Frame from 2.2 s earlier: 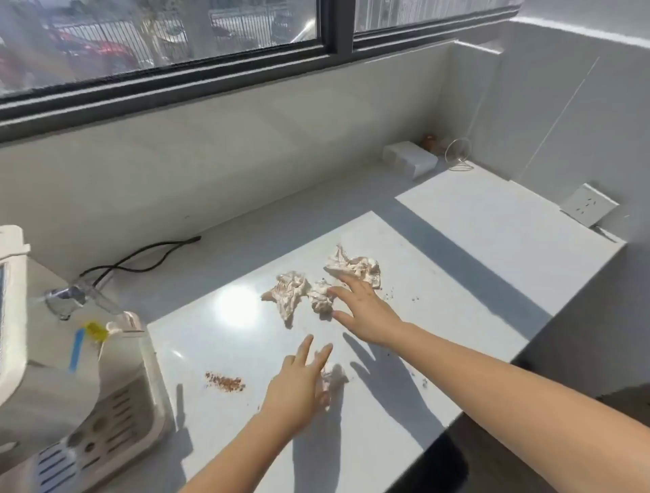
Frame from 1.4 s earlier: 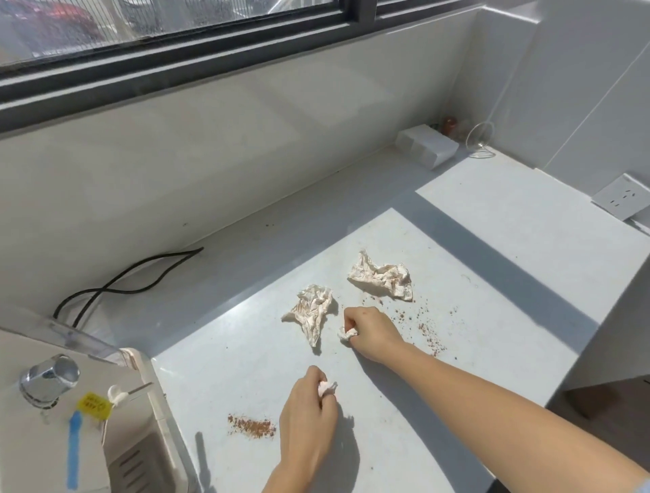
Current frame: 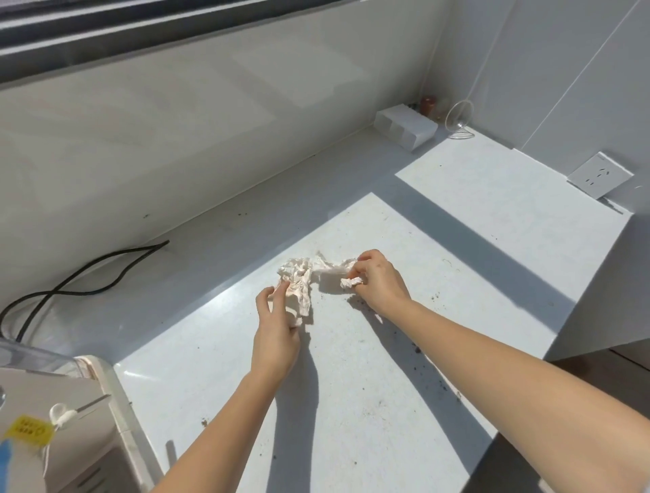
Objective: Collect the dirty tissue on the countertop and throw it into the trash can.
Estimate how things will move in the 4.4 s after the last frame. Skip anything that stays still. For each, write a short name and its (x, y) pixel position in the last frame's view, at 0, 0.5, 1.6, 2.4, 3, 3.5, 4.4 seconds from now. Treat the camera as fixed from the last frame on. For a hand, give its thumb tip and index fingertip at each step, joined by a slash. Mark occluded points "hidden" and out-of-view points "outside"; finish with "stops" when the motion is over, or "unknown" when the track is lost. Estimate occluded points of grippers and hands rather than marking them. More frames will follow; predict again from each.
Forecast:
small crumpled tissue: (296, 320) (367, 371) (471, 478) hidden hidden hidden hidden
small crumpled tissue: (350, 282) (395, 359) hidden hidden hidden hidden hidden
crumpled stained tissue: (298, 281) (293, 282) (293, 282) (293, 282) (294, 275) (304, 281) (419, 354)
crumpled stained tissue: (333, 266) (342, 266) (342, 266) (342, 266) (331, 267) (318, 273) (415, 313)
left hand: (284, 330)/(291, 283) (361, 377)/(372, 364) (469, 480)/(449, 476) (561, 440)/(544, 410) (315, 292)/(283, 274) (306, 293)/(303, 283) (439, 361)/(447, 351)
right hand: (357, 285)/(349, 281) (391, 368)/(385, 362) outside/(493, 484) (541, 447)/(535, 455) (356, 268)/(353, 250) (327, 276)/(325, 272) (453, 334)/(447, 343)

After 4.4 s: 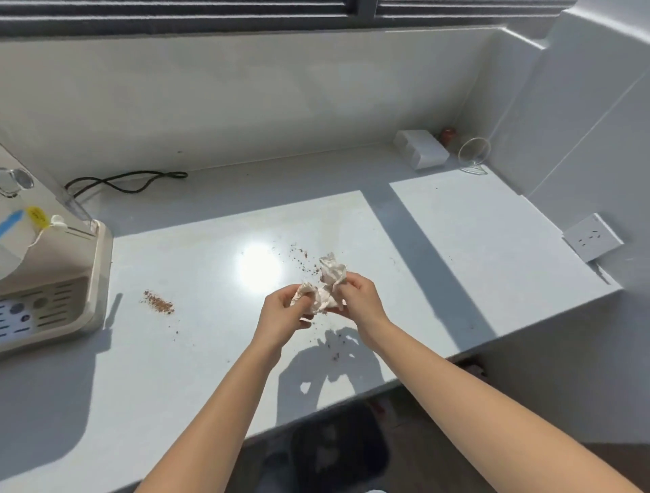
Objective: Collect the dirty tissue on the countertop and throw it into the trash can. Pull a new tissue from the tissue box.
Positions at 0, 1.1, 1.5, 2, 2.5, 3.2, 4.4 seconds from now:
crumpled stained tissue: (306, 297) (347, 473) (337, 452) (332, 477) hidden hidden hidden
crumpled stained tissue: (331, 278) (373, 481) (365, 485) (355, 490) hidden hidden hidden
left hand: (308, 298)/(318, 295) (354, 465)/(360, 483) (336, 450)/(342, 466) (320, 439)/(337, 457) (335, 435)/(329, 451) (367, 485)/(367, 425) outside
right hand: (334, 288)/(322, 290) (383, 455)/(379, 450) (378, 448)/(364, 455) (382, 455)/(356, 465) (391, 452)/(373, 465) (361, 434)/(358, 397) outside

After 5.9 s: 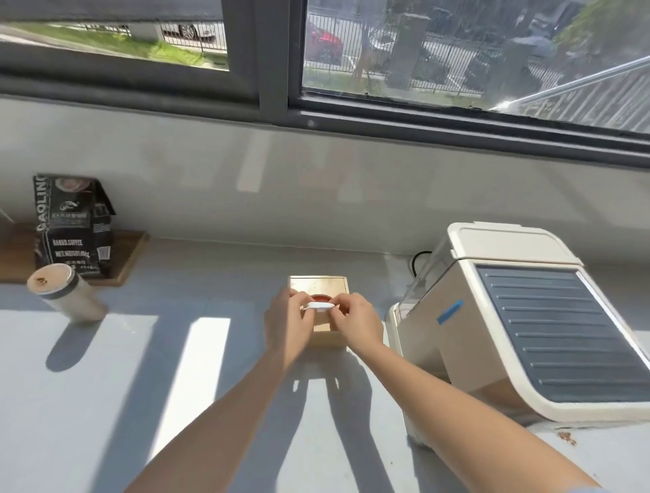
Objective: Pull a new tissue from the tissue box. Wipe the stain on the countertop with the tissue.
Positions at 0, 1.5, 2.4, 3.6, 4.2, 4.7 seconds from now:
fresh white tissue sheet: (320, 305) (324, 324) (511, 435) outside outside outside
left hand: (305, 307)/(310, 306) (306, 299)/(308, 299) (501, 402)/(498, 371) outside outside outside
right hand: (334, 307)/(327, 306) (334, 301)/(334, 301) (585, 391)/(572, 366) outside outside outside

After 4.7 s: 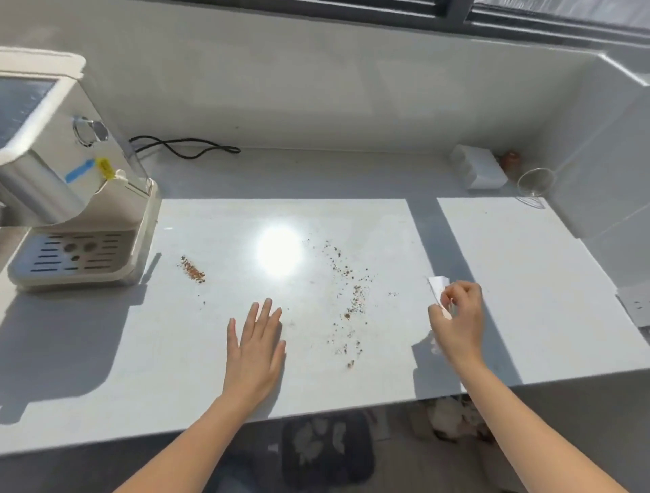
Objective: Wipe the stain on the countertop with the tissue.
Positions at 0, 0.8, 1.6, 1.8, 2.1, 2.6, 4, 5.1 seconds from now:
fresh white tissue sheet: (440, 293) (429, 291) (371, 298) (415, 319) (396, 349) (365, 346) (355, 364) (349, 240)
left hand: (280, 338)/(277, 306) (250, 323)/(222, 301) (247, 324)/(223, 299) (229, 332)/(216, 304) (226, 336)/(214, 308) (223, 335)/(206, 308) (213, 336)/(189, 315) (215, 333)/(190, 316)
right hand: (436, 311)/(442, 308) (433, 290)/(443, 275) (369, 303)/(375, 280) (418, 322)/(429, 300) (380, 347)/(399, 320) (353, 343)/(371, 317) (341, 377)/(345, 341) (337, 246)/(335, 225)

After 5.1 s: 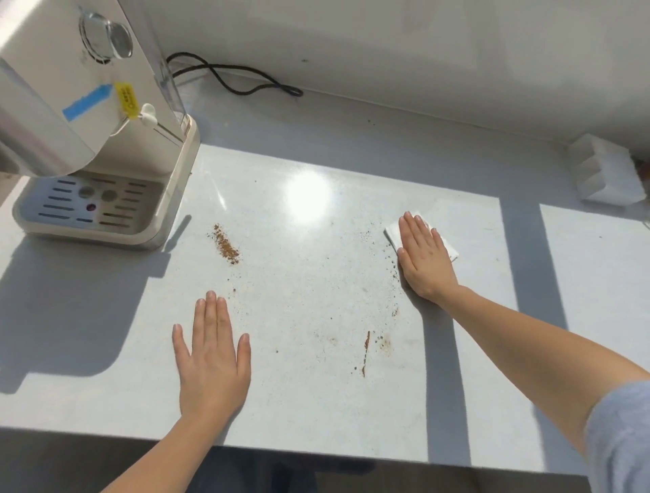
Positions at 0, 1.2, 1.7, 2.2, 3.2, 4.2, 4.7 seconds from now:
fresh white tissue sheet: (418, 242) (467, 360) (406, 349) (460, 348) (521, 375) (523, 391) (421, 312)
right hand: (402, 246)/(404, 218) (453, 355)/(475, 327) (397, 359)/(392, 320) (444, 357)/(445, 319) (519, 383)/(552, 367) (521, 401)/(556, 388) (405, 307)/(429, 284)

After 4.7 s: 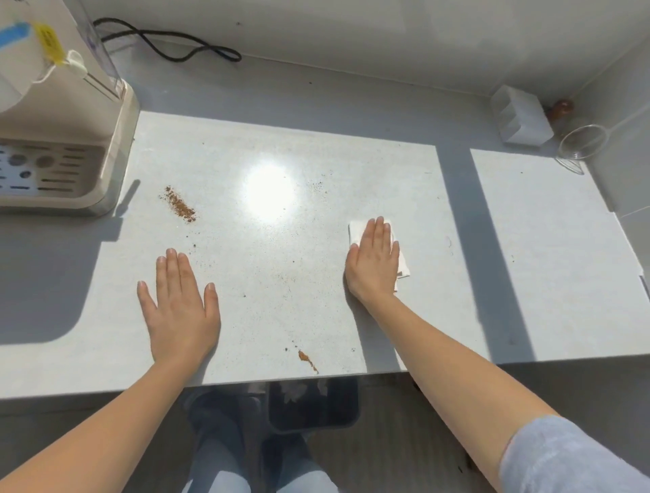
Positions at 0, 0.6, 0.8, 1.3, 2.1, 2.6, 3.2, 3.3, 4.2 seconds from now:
fresh white tissue sheet: (376, 248) (299, 230) (259, 248) (312, 170) (162, 199) (181, 290) (184, 271) (186, 271) (249, 301)
left hand: (205, 287)/(175, 257) (203, 283)/(173, 258) (193, 285)/(179, 255) (122, 279)/(98, 248) (127, 276)/(99, 247) (108, 271)/(95, 243) (213, 286)/(231, 257) (215, 285)/(231, 255) (277, 298)/(272, 260)
right hand: (361, 245)/(381, 223) (282, 233)/(289, 202) (247, 261)/(240, 227) (293, 166)/(312, 147) (158, 204)/(135, 177) (188, 301)/(146, 288) (324, 238)/(323, 213) stops

